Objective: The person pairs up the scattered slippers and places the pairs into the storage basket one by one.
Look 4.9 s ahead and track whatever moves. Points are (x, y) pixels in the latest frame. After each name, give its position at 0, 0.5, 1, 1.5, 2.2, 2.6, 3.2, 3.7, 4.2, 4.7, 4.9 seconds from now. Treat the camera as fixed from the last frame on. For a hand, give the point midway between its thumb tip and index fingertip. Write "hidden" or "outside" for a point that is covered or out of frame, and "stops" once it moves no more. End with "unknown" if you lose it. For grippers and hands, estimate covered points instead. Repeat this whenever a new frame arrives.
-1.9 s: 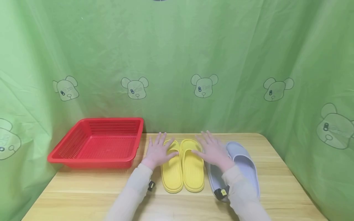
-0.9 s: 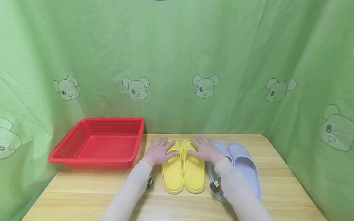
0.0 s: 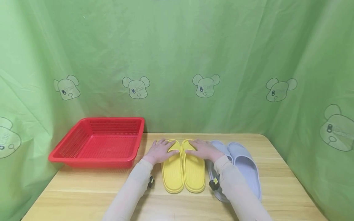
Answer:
yellow slipper: (173, 166) (172, 167) (171, 166) (170, 164) (170, 160) (170, 160) (168, 158) (166, 154) (164, 150) (163, 145) (162, 143)
yellow slipper: (194, 166) (193, 167) (193, 166) (194, 165) (195, 164) (196, 164) (198, 163) (198, 162) (200, 158) (201, 154) (202, 152)
left hand: (186, 146) (184, 146) (182, 145) (181, 143) (181, 142) (180, 143) (178, 142) (176, 139) (171, 135) (167, 132) (166, 131)

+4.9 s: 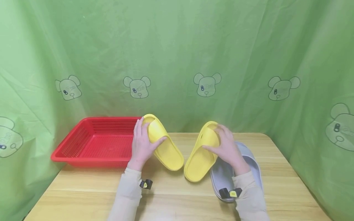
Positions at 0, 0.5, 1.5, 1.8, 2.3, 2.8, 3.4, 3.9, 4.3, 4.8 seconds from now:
yellow slipper: (163, 143) (162, 140) (161, 135) (159, 134) (160, 133) (163, 134) (170, 137) (174, 137) (176, 137) (178, 139)
yellow slipper: (203, 152) (205, 149) (206, 143) (204, 141) (200, 140) (200, 139) (204, 141) (207, 141) (208, 140) (210, 139)
left hand: (167, 131) (164, 129) (161, 126) (159, 126) (159, 127) (161, 128) (168, 130) stops
right hand: (217, 136) (219, 134) (224, 133) (222, 134) (219, 135) (218, 135) (219, 136) (222, 135) (225, 134) (226, 133)

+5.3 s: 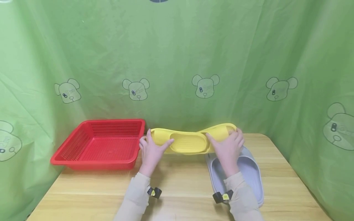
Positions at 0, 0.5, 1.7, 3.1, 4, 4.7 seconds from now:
yellow slipper: (178, 141) (178, 142) (181, 144) (187, 142) (191, 144) (191, 145)
left hand: (170, 134) (170, 134) (172, 137) (179, 137) (187, 144) (186, 146)

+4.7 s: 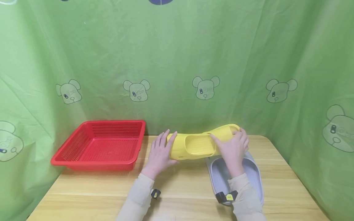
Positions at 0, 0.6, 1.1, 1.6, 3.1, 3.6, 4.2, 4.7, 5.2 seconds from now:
yellow slipper: (191, 146) (191, 145) (187, 143) (183, 142) (183, 145) stops
yellow slipper: (217, 138) (216, 137) (210, 135) (207, 136) (204, 143) (201, 144) stops
left hand: (186, 147) (184, 146) (180, 145) (177, 143) (176, 145) (177, 146) stops
right hand: (230, 134) (228, 133) (227, 130) (223, 137) (221, 144) (218, 145) stops

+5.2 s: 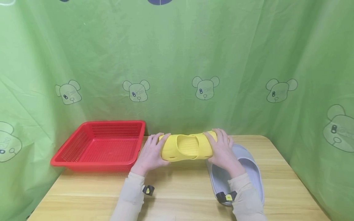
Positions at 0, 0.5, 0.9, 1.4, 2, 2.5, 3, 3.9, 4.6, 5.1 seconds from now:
yellow slipper: (184, 147) (184, 147) (183, 146) (178, 145) (174, 142) (165, 139) (155, 135) (140, 132) (125, 132) (117, 133)
yellow slipper: (199, 145) (198, 145) (197, 145) (192, 145) (187, 142) (181, 137) (172, 131) (159, 126) (144, 123) (135, 124)
left hand: (178, 147) (179, 147) (179, 146) (175, 145) (170, 143) (160, 140) (151, 137) (138, 137) (123, 137) (115, 138)
right hand: (215, 145) (214, 145) (214, 145) (210, 144) (202, 143) (201, 141) (198, 143) (186, 150) (177, 158) (173, 162)

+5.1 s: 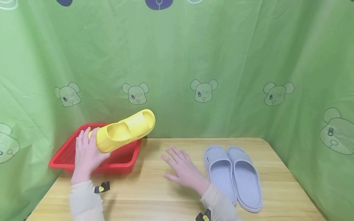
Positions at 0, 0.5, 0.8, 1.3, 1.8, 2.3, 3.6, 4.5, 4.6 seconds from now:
yellow slipper: (116, 134) (108, 136) (104, 136) (100, 137) (97, 138) (98, 138) (104, 137) stops
yellow slipper: (134, 126) (128, 128) (124, 129) (119, 132) (116, 135) (115, 138) (120, 142) stops
left hand: (114, 140) (106, 140) (102, 141) (96, 140) (92, 140) (93, 138) (104, 135) (106, 134) (108, 134)
right hand: (171, 164) (166, 168) (162, 170) (150, 172) (143, 171) unknown

